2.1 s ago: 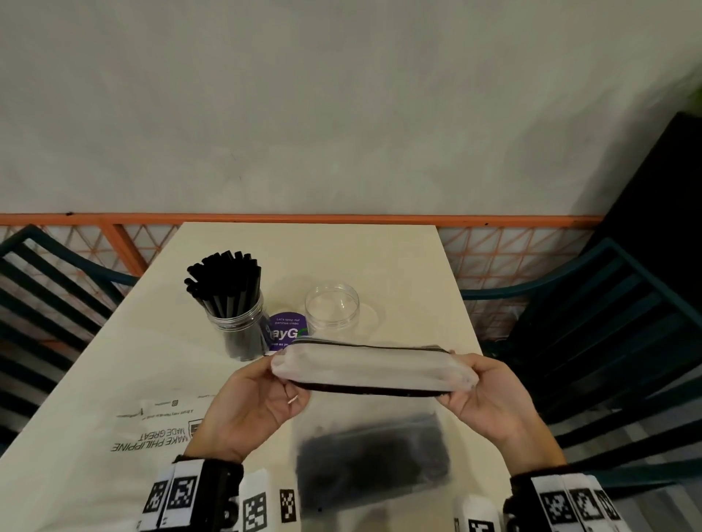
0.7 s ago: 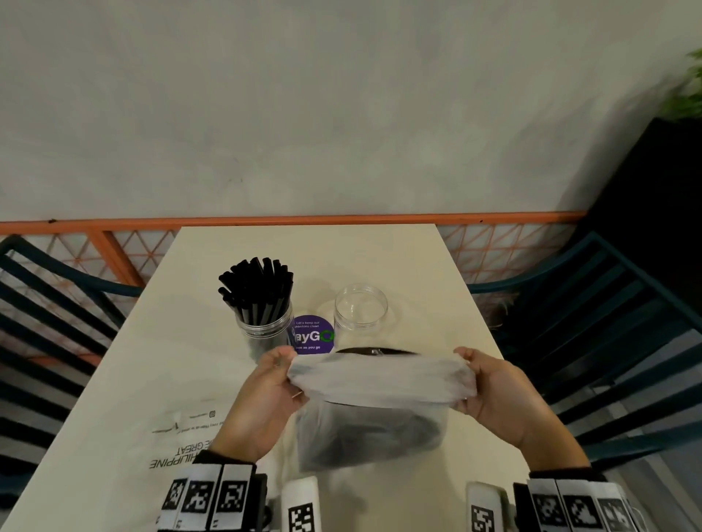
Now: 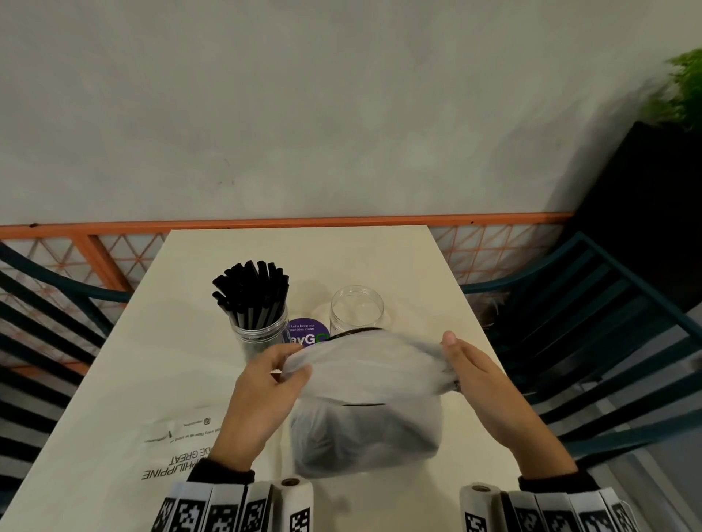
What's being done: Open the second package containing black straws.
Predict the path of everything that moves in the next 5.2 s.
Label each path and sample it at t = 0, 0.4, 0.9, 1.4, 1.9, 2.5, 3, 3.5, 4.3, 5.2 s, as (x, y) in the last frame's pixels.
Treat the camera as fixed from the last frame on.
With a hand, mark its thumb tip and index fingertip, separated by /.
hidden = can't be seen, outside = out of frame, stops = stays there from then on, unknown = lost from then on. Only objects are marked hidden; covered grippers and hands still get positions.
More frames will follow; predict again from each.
translucent white plastic bag: (369, 395) (366, 395) (371, 385) (377, 396) (380, 404) (371, 408) (368, 411) (362, 407) (358, 406) (375, 413)
bundle of black straws: (365, 441) (361, 435) (356, 441) (368, 426) (377, 443) (367, 443) (364, 436) (358, 431) (353, 429) (373, 416)
left hand: (307, 362)/(307, 347) (297, 352)/(304, 350) (321, 366)/(313, 345) (316, 378)/(305, 356) (324, 408)/(309, 379) (312, 380)/(312, 377) (316, 403)/(302, 371) (320, 387)/(307, 385) (284, 384)/(283, 382) (325, 410)/(309, 354)
right hand: (441, 331)/(422, 360) (450, 354)/(432, 339) (419, 364)/(419, 356) (450, 368)/(462, 365) (448, 349)/(445, 355) (430, 378)/(446, 377) (432, 403)/(433, 378) (413, 391)/(415, 373) (437, 384)/(439, 381) (443, 399)/(449, 359)

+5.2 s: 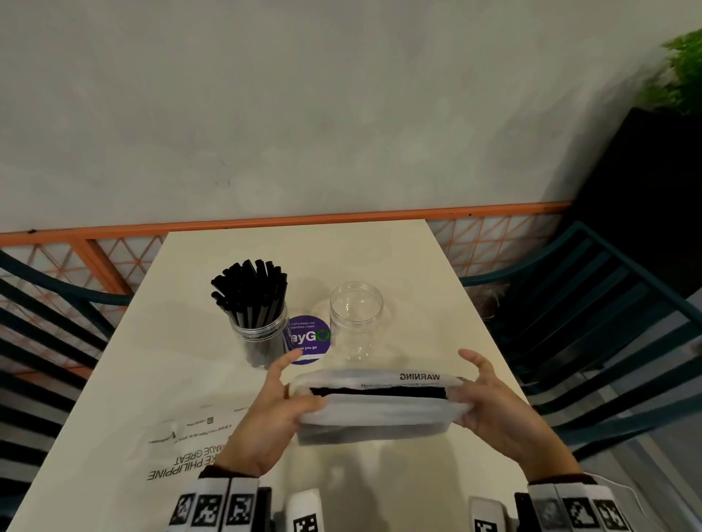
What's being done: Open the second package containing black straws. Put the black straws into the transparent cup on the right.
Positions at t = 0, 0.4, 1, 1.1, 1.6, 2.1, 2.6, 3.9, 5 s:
bundle of black straws: (374, 410) (369, 401) (364, 409) (366, 404) (380, 414) (376, 409) (368, 410) (366, 396) (376, 406)
left hand: (326, 406)/(309, 351) (298, 389)/(290, 391) (296, 394)/(283, 392) (298, 395)/(294, 399) (306, 406)/(314, 401) (325, 410)/(323, 404) (296, 404)/(314, 403) (316, 379)/(314, 338) (318, 378)/(317, 377)
right hand: (444, 391)/(449, 351) (445, 386)/(451, 384) (443, 395)/(442, 393) (438, 399)/(433, 397) (451, 409)/(450, 406) (443, 402)/(448, 386) (429, 403)/(424, 405) (378, 372)/(370, 386) (412, 416)/(403, 389)

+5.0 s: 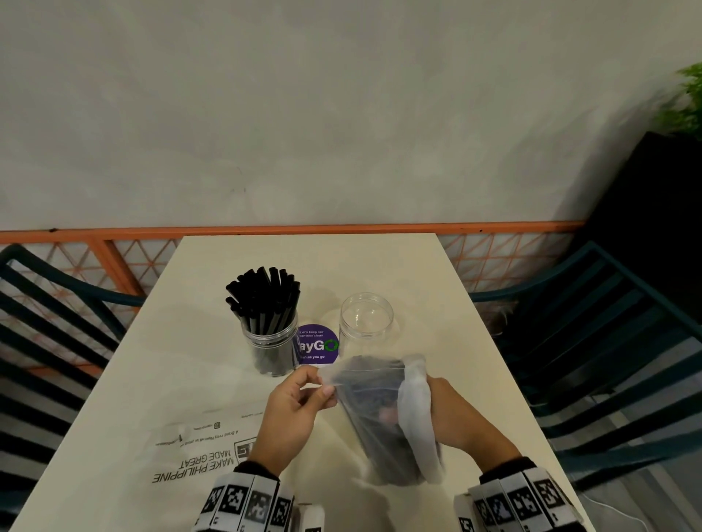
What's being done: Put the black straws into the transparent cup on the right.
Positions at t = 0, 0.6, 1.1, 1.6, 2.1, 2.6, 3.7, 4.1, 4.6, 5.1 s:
translucent white plastic bag: (389, 415) (400, 415) (392, 417) (387, 416) (373, 426) (360, 423) (365, 410) (376, 413) (364, 415) (363, 421)
bundle of black straws: (384, 419) (393, 420) (389, 421) (385, 419) (377, 429) (374, 410) (385, 405) (396, 404) (387, 407) (401, 399)
left hand: (328, 388)/(326, 387) (342, 393)/(346, 381) (342, 382)/(342, 387) (333, 381)/(334, 390) (389, 366)/(372, 355) (353, 364)/(343, 359) (321, 380)/(320, 385) (330, 392)/(338, 364) (319, 378)/(327, 385) (316, 386)/(318, 387)
right hand: (421, 432)/(412, 404) (423, 403)/(430, 397) (411, 411)/(398, 383) (401, 389)/(386, 373) (366, 382)/(357, 378) (355, 394)/(354, 370) (359, 398)/(363, 371) (373, 389)/(381, 370) (352, 398)/(365, 357) (374, 379)/(387, 360)

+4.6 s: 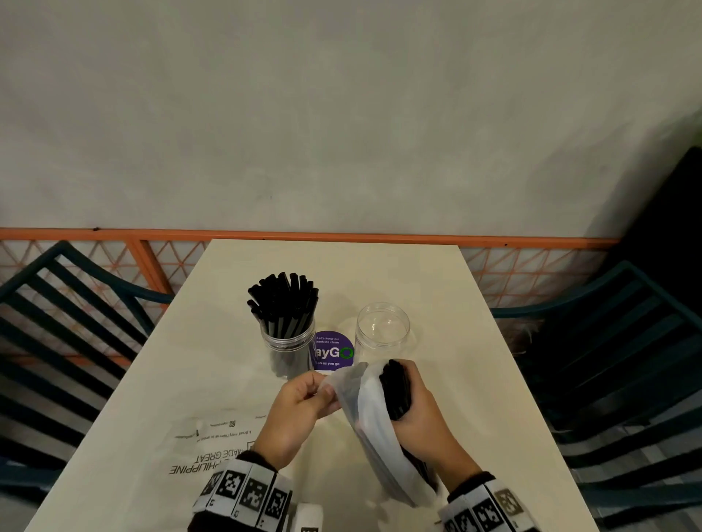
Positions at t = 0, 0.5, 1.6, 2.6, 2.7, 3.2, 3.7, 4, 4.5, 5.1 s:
translucent white plastic bag: (375, 426) (374, 432) (379, 437) (361, 448) (361, 447) (372, 451) (370, 453) (381, 480) (368, 462) (368, 461)
bundle of black straws: (398, 419) (413, 413) (401, 413) (384, 423) (388, 423) (397, 423) (380, 417) (365, 415) (358, 415) (350, 410)
left hand: (332, 385)/(339, 392) (329, 392)/(331, 394) (346, 390)/(346, 401) (339, 382)/(363, 381) (335, 369)/(363, 374) (345, 398)/(360, 389) (374, 432)/(352, 374) (381, 440)/(332, 368) (360, 423)/(318, 375) (354, 411)/(312, 375)
right hand: (363, 407)/(378, 368) (387, 390)/(400, 372) (369, 419)/(391, 372) (358, 471)/(391, 380) (363, 460)/(393, 381) (378, 457)/(393, 392) (368, 465)/(378, 389) (354, 464)/(363, 397) (385, 489)/(394, 411) (390, 487)/(391, 400)

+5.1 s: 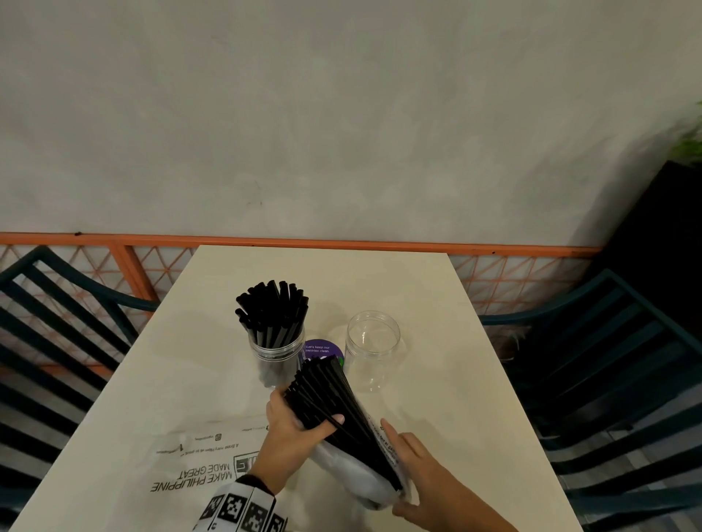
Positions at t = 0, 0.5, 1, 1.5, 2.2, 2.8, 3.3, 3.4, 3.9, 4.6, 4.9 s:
translucent white plastic bag: (358, 474) (363, 466) (358, 467) (355, 451) (365, 428) (373, 442) (415, 429) (429, 419) (491, 308) (437, 260) (407, 265)
bundle of black straws: (340, 421) (339, 419) (334, 418) (334, 387) (353, 384) (356, 391) (390, 374) (397, 373) (440, 312) (404, 302) (397, 299)
left hand: (344, 423)/(301, 385) (344, 420)/(306, 387) (346, 408)/(300, 381) (343, 395)/(303, 364) (334, 405)/(329, 376) (352, 444)/(335, 440) (401, 424)/(384, 423) (416, 426)/(396, 427) (413, 334)/(372, 271) (408, 328)/(374, 321) (399, 332)/(374, 332)
right hand: (380, 501)/(381, 410) (397, 456)/(373, 438) (391, 469)/(370, 433) (355, 445)/(357, 414) (388, 416)/(384, 413) (355, 460)/(380, 411) (414, 431)/(423, 388) (431, 416)/(437, 384) (470, 325)/(464, 292) (410, 314)/(389, 286) (385, 316)/(372, 312)

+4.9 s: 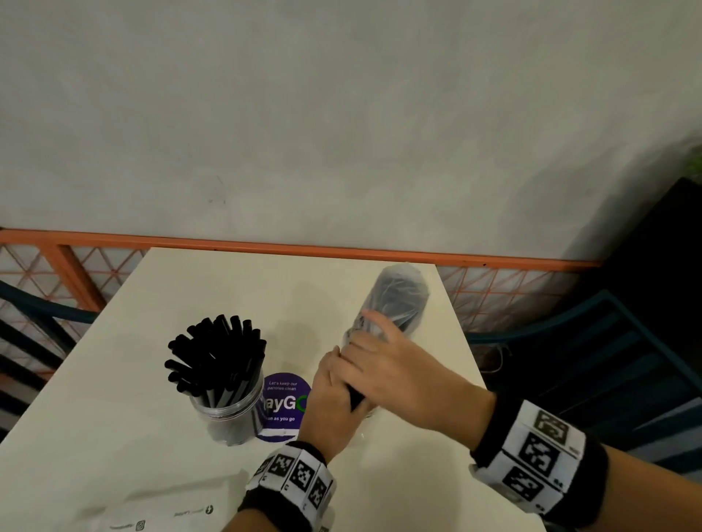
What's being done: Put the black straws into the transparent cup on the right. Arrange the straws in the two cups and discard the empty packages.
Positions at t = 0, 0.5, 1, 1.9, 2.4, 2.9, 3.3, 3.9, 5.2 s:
translucent white plastic bag: (392, 307) (350, 342) (350, 316) outside outside outside outside outside outside
bundle of black straws: (378, 340) (359, 375) stops
left hand: (379, 386)/(349, 377) (326, 372)/(330, 356) (315, 350)/(313, 343) outside outside outside outside outside outside/(273, 490)
right hand: (361, 375)/(345, 369) (390, 396)/(371, 373) (427, 355)/(420, 344) (383, 523)/(385, 531) outside outside/(273, 528) outside outside (399, 463)/(400, 435)

